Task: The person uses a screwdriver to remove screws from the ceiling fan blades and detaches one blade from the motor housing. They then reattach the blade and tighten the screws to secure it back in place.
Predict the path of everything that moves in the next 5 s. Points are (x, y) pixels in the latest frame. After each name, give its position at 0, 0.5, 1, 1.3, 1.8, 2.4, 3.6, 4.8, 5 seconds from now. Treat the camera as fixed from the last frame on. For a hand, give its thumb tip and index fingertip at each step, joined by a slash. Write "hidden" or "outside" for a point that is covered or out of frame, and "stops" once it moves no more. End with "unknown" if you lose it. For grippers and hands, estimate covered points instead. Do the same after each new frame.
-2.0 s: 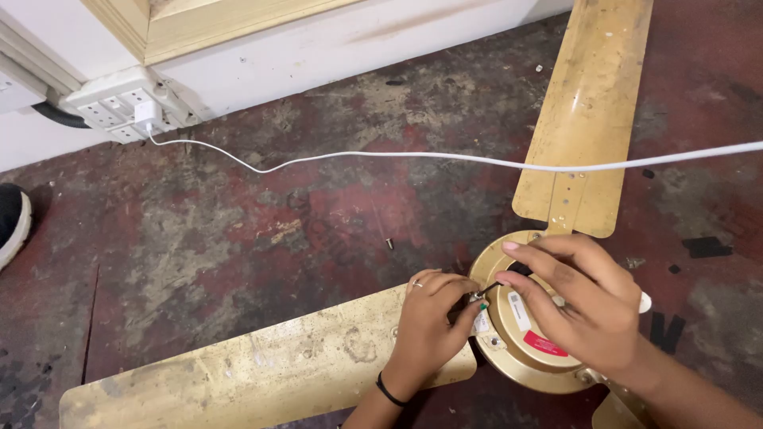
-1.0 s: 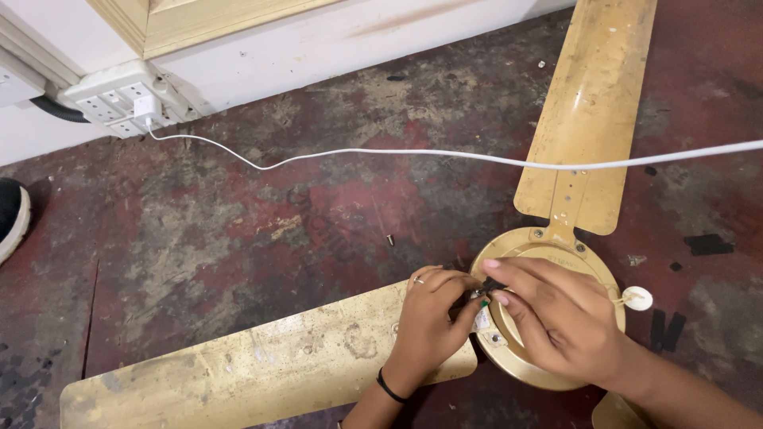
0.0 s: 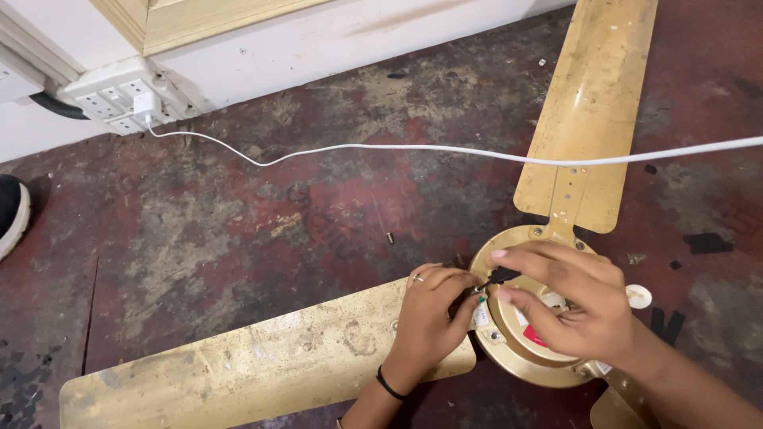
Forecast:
black-handled screwdriver: (505, 274) (507, 284) (511, 275) (514, 271) (520, 264) (519, 259) (506, 258) (515, 261) (517, 260)
right hand: (502, 290)/(506, 256) (507, 294)/(500, 263) (495, 283)/(509, 247) (521, 315)/(484, 309) (519, 262)/(520, 233) (505, 265)/(527, 230) (502, 279)/(501, 260) (517, 259)/(545, 233) (517, 267)/(546, 232)

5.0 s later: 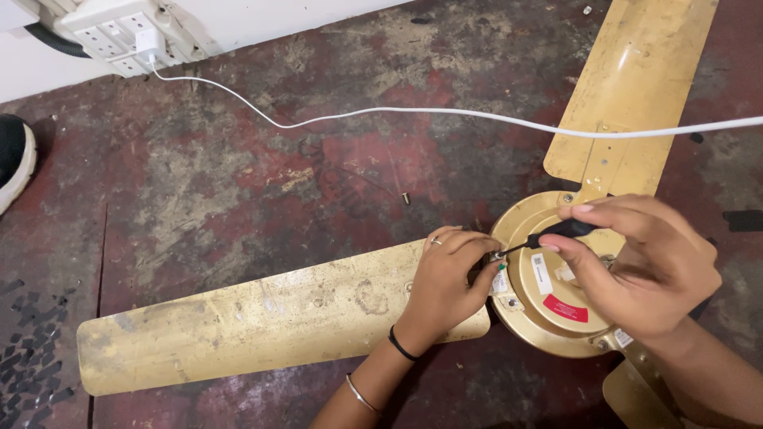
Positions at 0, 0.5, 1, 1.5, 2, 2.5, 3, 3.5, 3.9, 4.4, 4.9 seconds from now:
black-handled screwdriver: (551, 234) (538, 242) (538, 248) (542, 233) (543, 235) (539, 247) (540, 235) (539, 233) (529, 260) (535, 252) (542, 244)
right hand: (549, 241)/(589, 205) (551, 244)/(550, 216) (545, 253)/(556, 237) (549, 230)/(558, 196) (542, 235)/(564, 206) (557, 260)/(541, 248) (557, 229)/(549, 214) (561, 237)/(538, 196) (528, 283)/(529, 244) (546, 260)/(534, 236) (549, 252)/(556, 217)

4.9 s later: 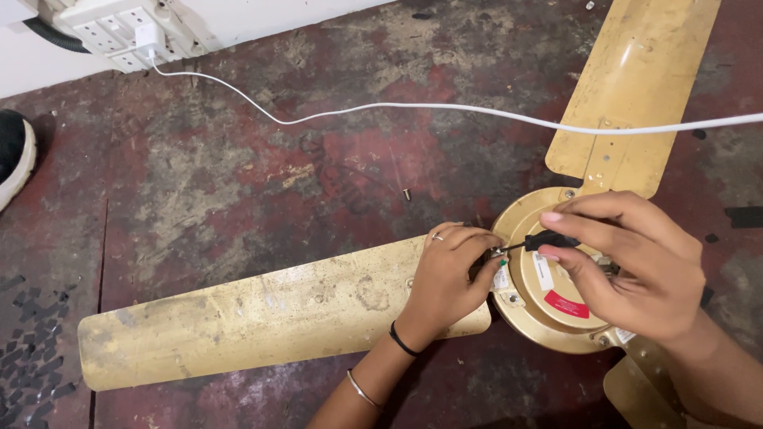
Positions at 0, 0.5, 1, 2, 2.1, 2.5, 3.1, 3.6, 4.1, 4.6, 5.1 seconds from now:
black-handled screwdriver: (542, 241) (539, 236) (535, 239) (533, 260) (542, 264) (526, 238) (533, 237) (554, 218) (636, 226) (625, 230) (604, 296)
left hand: (500, 259)/(498, 243) (499, 259)/(499, 243) (500, 259)/(498, 244) (498, 260)/(497, 245) (497, 259)/(498, 244) (497, 251)/(489, 241) (519, 247)/(525, 200) (525, 251)/(514, 193) (485, 247)/(501, 233) (481, 228)/(489, 205) (471, 192)/(473, 168)
right hand: (549, 248)/(557, 213) (544, 250)/(556, 220) (556, 243)/(541, 229) (580, 266)/(543, 272) (585, 271)/(549, 280) (559, 239)/(524, 219) (552, 245)/(513, 228) (596, 210)/(566, 195) (690, 222)/(673, 207) (672, 227)/(652, 213) (641, 324)/(621, 295)

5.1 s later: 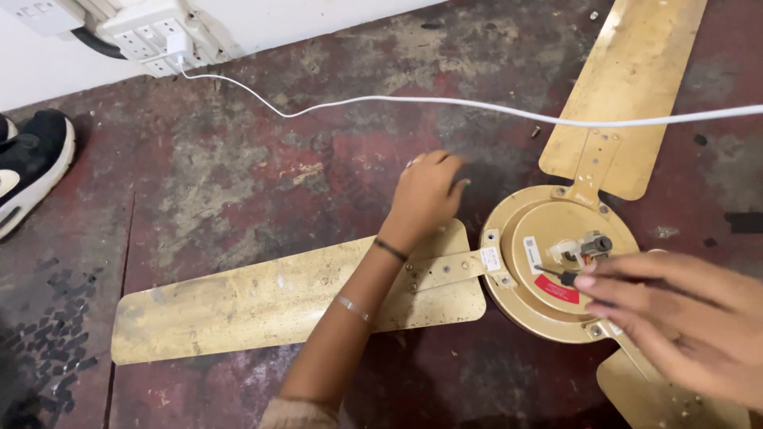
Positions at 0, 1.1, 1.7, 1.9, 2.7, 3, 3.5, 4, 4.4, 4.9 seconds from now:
black-handled screwdriver: (572, 279) (573, 313) (562, 311) (565, 312) (538, 307) (522, 293) (526, 284) (520, 298) (519, 299) (520, 286)
gold fan blade with bracket: (304, 297) (304, 297) (304, 297) (304, 297) (278, 300) (275, 311) (264, 335) (260, 310) (258, 291) (258, 291)
small metal screw: hidden hidden (412, 184) (437, 183) stops
left hand: (462, 183)/(464, 160) (445, 152)/(477, 141) (412, 182)/(416, 151) (432, 226)/(409, 150) (384, 320)/(342, 204) (348, 259)/(252, 211) (316, 241)/(233, 230) (302, 210)/(227, 205) (268, 191)/(246, 176) (369, 321)/(359, 285)
right hand: (607, 306)/(586, 276) (580, 363)/(579, 332) (581, 360)/(566, 325) (577, 357)/(570, 320) (559, 340)/(530, 325) (540, 324)/(506, 310) (536, 313)/(511, 293) (529, 322)/(502, 302) (534, 326)/(500, 308) (533, 311)/(505, 300)

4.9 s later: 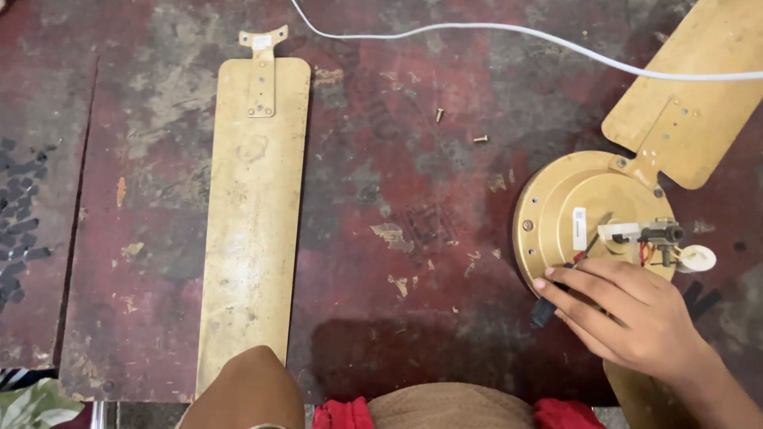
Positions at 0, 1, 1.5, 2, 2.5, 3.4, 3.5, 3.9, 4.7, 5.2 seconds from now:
black-handled screwdriver: (568, 274) (552, 254) (552, 254) (449, 237) (447, 240) outside (669, 420) (742, 401) outside outside
left hand: (435, 299)/(429, 255) (469, 373)/(471, 317) (475, 358)/(481, 305) (450, 258)/(455, 226) (447, 248)/(454, 229) (663, 408)/(694, 332) (656, 373)/(681, 330) (629, 332)/(651, 287) (610, 323)/(633, 290) (612, 327)/(636, 289)
right hand: (566, 299)/(543, 284) (617, 292)/(597, 274) (528, 321)/(497, 289) (567, 353)/(518, 312) (621, 421)/(648, 359) (627, 406)/(654, 346) (653, 388)/(672, 347) (701, 349)/(692, 319) (693, 405)/(725, 416) outside

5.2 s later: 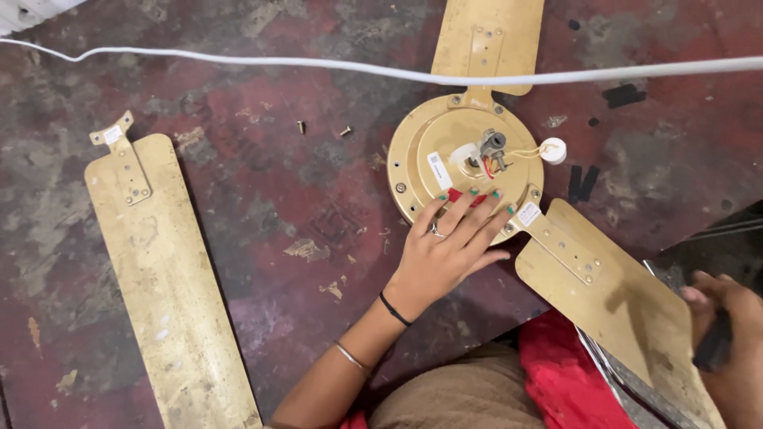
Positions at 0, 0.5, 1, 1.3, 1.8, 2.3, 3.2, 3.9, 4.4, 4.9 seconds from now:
black-handled screwdriver: (715, 334) (661, 278) (668, 300) (655, 311) (638, 295) (573, 105) (476, 72) (476, 69) (478, 71) (463, 67)
gold fan motor housing with two blades: (465, 170) (466, 176) (464, 195) (454, 204) (448, 202) (456, 199) (450, 203) (450, 211) stops
left hand: (507, 247)/(505, 207) (453, 224)/(437, 205) (402, 187)/(385, 163) (386, 193)/(374, 172) (394, 161)/(393, 138) (395, 178)/(401, 155) (385, 180)/(393, 153) stops
right hand: (692, 298)/(707, 301) (631, 259)/(659, 277) (639, 276)/(660, 285) (630, 290)/(653, 300) (604, 285)/(623, 286) (531, 127)/(549, 104) (461, 95)/(467, 69) (463, 89)/(466, 55) (466, 76)/(480, 44) (465, 71)/(461, 44)

